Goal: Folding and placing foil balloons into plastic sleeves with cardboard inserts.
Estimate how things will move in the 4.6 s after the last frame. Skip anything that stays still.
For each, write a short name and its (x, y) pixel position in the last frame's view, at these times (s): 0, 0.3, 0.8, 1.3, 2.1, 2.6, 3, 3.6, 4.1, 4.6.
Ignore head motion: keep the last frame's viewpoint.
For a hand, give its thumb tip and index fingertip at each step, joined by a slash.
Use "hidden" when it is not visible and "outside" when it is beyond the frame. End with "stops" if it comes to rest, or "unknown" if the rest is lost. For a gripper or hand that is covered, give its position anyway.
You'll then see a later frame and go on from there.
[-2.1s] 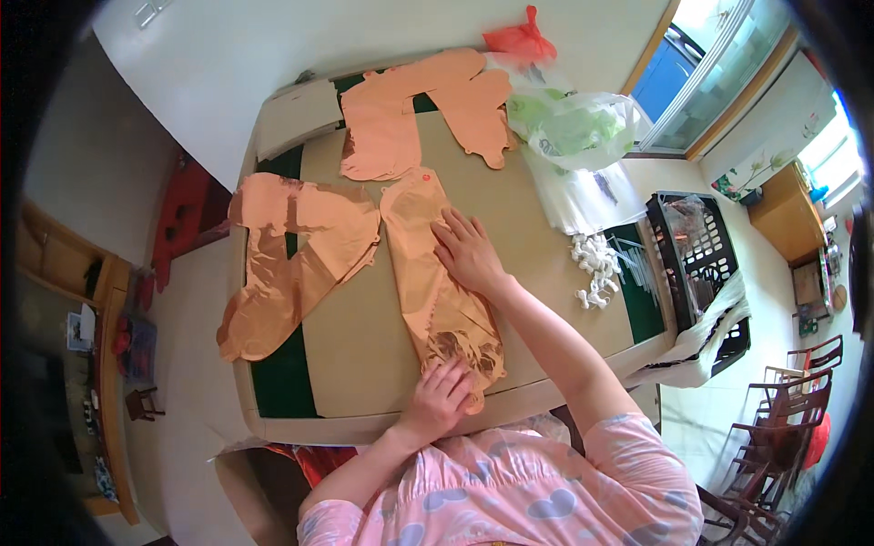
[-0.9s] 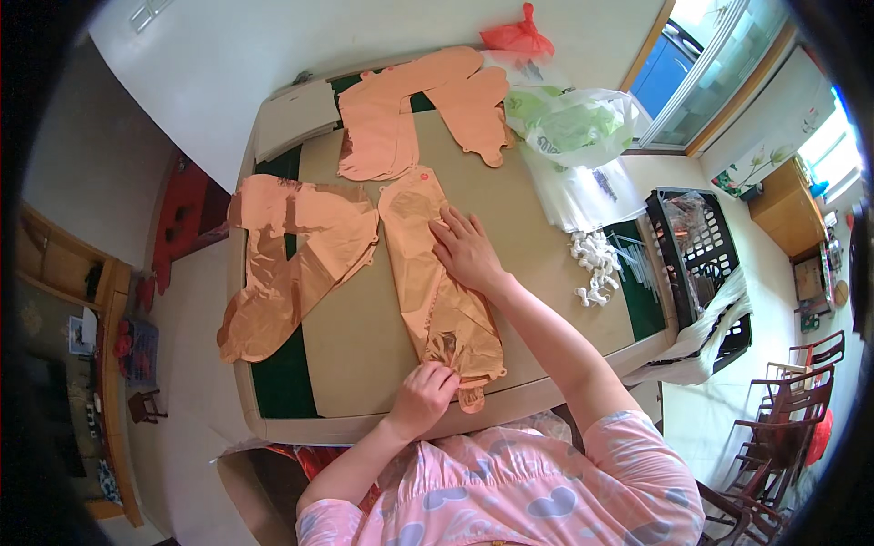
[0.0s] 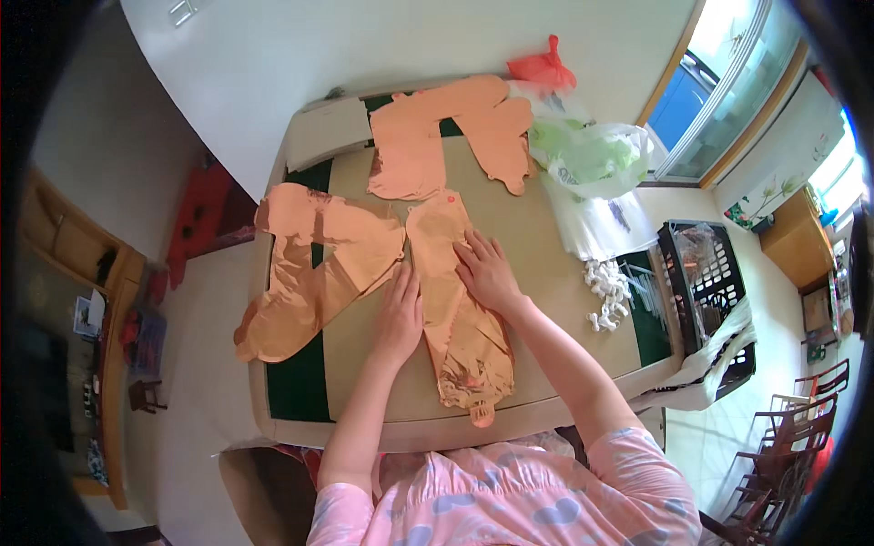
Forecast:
left hand: (421, 299)/(416, 273) (434, 282)/(427, 257) (433, 286)/(425, 260) (425, 301)/(418, 275) (428, 286)/(422, 262) (425, 290)/(418, 264) (435, 355)/(427, 320) (438, 300)/(423, 269) (442, 358)/(423, 302) (440, 387)/(420, 317)

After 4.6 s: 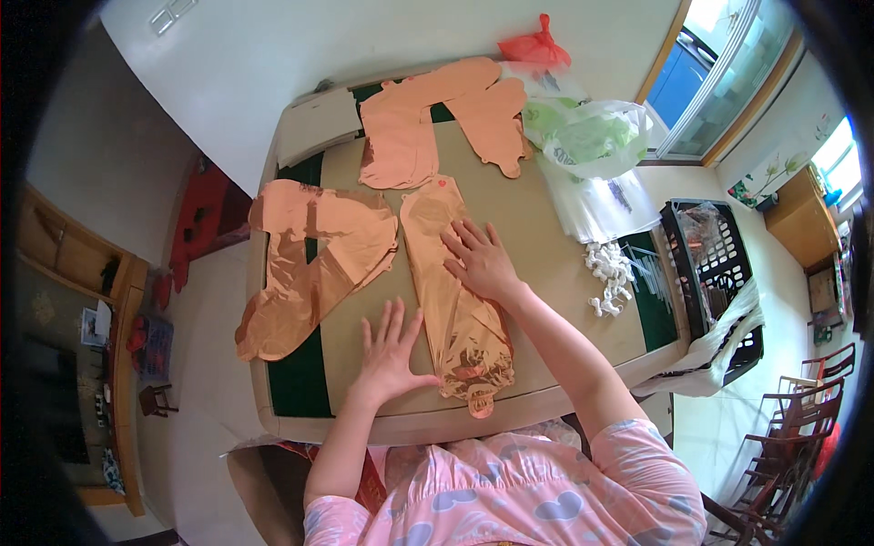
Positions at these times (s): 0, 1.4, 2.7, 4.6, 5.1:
left hand: (440, 378)/(417, 307) (444, 405)/(436, 364) (411, 272)/(408, 252) (450, 285)/(437, 255) (449, 282)/(436, 251)

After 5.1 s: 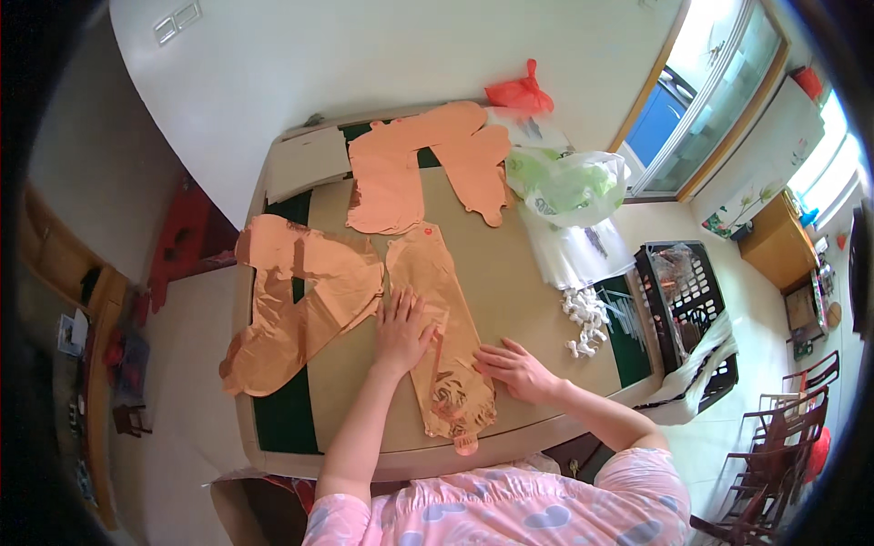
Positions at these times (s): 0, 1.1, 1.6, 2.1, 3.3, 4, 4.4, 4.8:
rose gold foil balloon: (440, 337) (434, 316) (434, 316) (434, 316) (434, 316) (422, 296) (421, 302) (444, 378)
grey cardboard insert: (306, 162) (306, 162) (309, 165) (388, 268) (441, 353) (446, 352) (448, 350) (496, 365)
left hand: (432, 327)/(420, 297) (315, 205)/(309, 183) (300, 200)/(302, 197) (387, 306)/(388, 291) (423, 379)/(416, 356) (424, 378)/(417, 356) (426, 376)/(419, 354) (422, 380)/(413, 363)
right hand: (503, 381)/(474, 364) (524, 363)/(511, 356) (522, 365)/(511, 357) (486, 314)/(480, 296) (474, 350)/(470, 327) (450, 266)/(460, 260) (466, 281)/(465, 278) (467, 311)/(458, 299)

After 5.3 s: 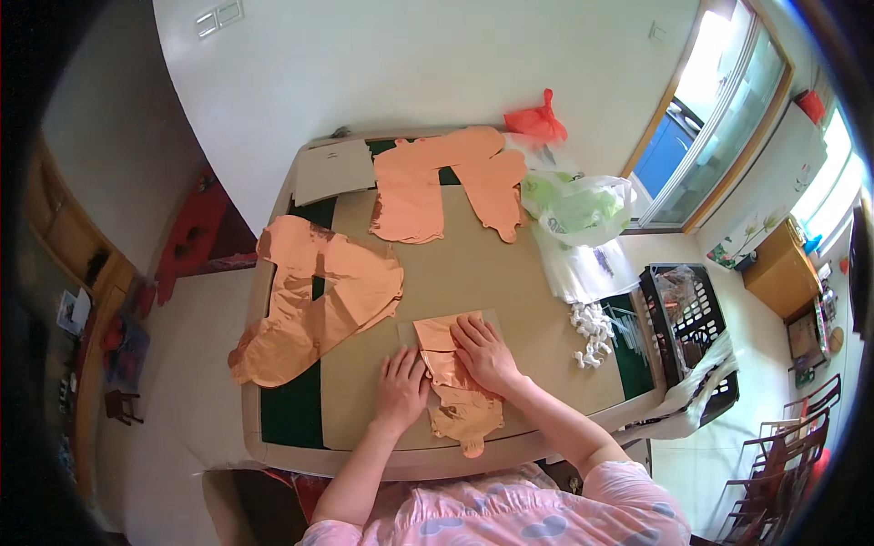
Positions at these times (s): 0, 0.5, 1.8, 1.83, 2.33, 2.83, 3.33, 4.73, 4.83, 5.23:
rose gold foil balloon: (457, 375) (460, 376) (462, 375) (463, 374) (468, 365) (464, 350) (454, 333) stops
grey cardboard insert: (411, 339) (486, 322) (492, 350) (494, 349) (503, 354) (525, 379) (514, 392) (465, 401) stops
left hand: (426, 380)/(421, 365) (450, 347)/(436, 320) (446, 354)/(431, 324) (445, 355)/(430, 325) (448, 344)/(432, 316) (444, 334)/(427, 304) (387, 320)/(374, 296) (448, 283)/(429, 284) (441, 275)/(421, 284) (432, 343)/(427, 339)
right hand: (459, 351)/(456, 326) (459, 351)/(457, 326) (500, 366)/(508, 360) (503, 371)/(511, 364) (504, 337)/(512, 334) (562, 374)/(566, 367) (560, 384)/(563, 374) (472, 403)/(470, 375) unknown

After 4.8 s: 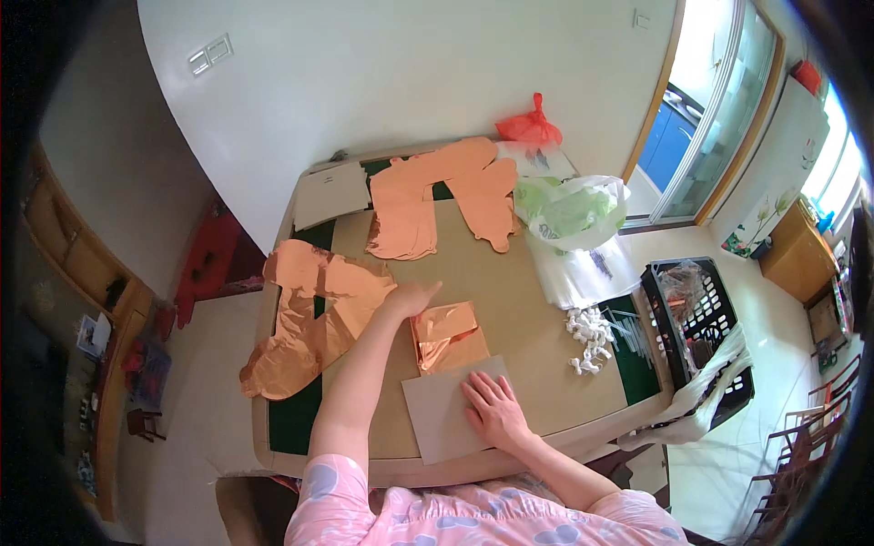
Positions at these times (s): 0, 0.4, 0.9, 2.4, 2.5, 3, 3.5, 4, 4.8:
rose gold foil balloon: (449, 339) (453, 338) (453, 330) (458, 391) (459, 391) (458, 389) (459, 391) (473, 389) (473, 390)
grey cardboard insert: (460, 407) (463, 405) (455, 401) (455, 436) (455, 436) (455, 436) (455, 436) (455, 436) (549, 393)
left hand: (440, 287)/(423, 296) (433, 353)/(429, 349) (433, 347)/(429, 343) (427, 385)/(425, 367) (420, 390)/(419, 371) (451, 376)/(444, 353) (455, 397)/(442, 363) stops

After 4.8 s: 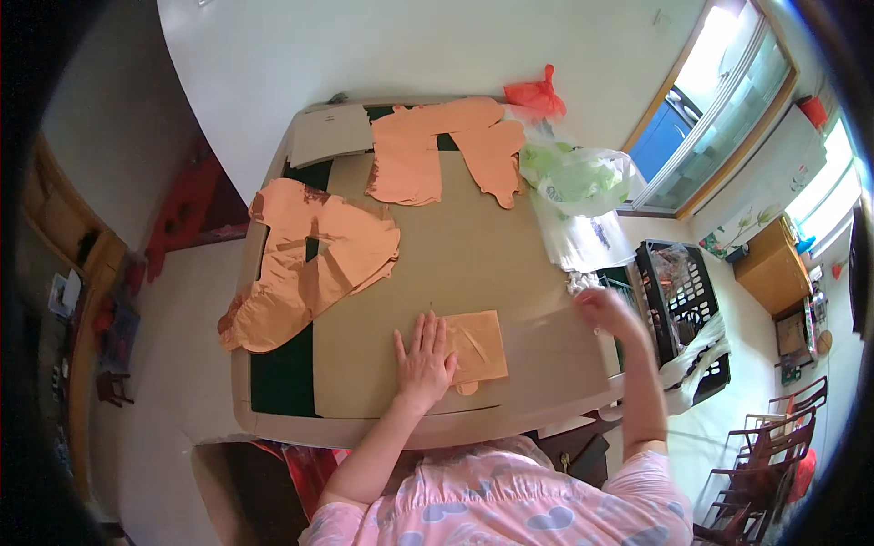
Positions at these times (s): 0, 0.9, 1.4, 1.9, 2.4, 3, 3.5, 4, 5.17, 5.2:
rose gold foil balloon: (468, 348) (454, 341) (455, 342) (456, 342) (454, 340) (449, 342) (455, 341) (464, 338) (451, 323) (452, 324)
grey cardboard insert: (553, 352) (458, 298) stops
left hand: (454, 355)/(439, 321) (429, 352)/(416, 324) (433, 333)/(429, 312) (451, 346)/(442, 312) (454, 353)/(430, 311) (434, 340)/(429, 309) (451, 349)/(445, 311) (465, 370)/(459, 320) (436, 330)/(440, 318) (438, 331)/(442, 317)
right hand: (582, 311)/(576, 306) (466, 344)/(463, 317) unknown

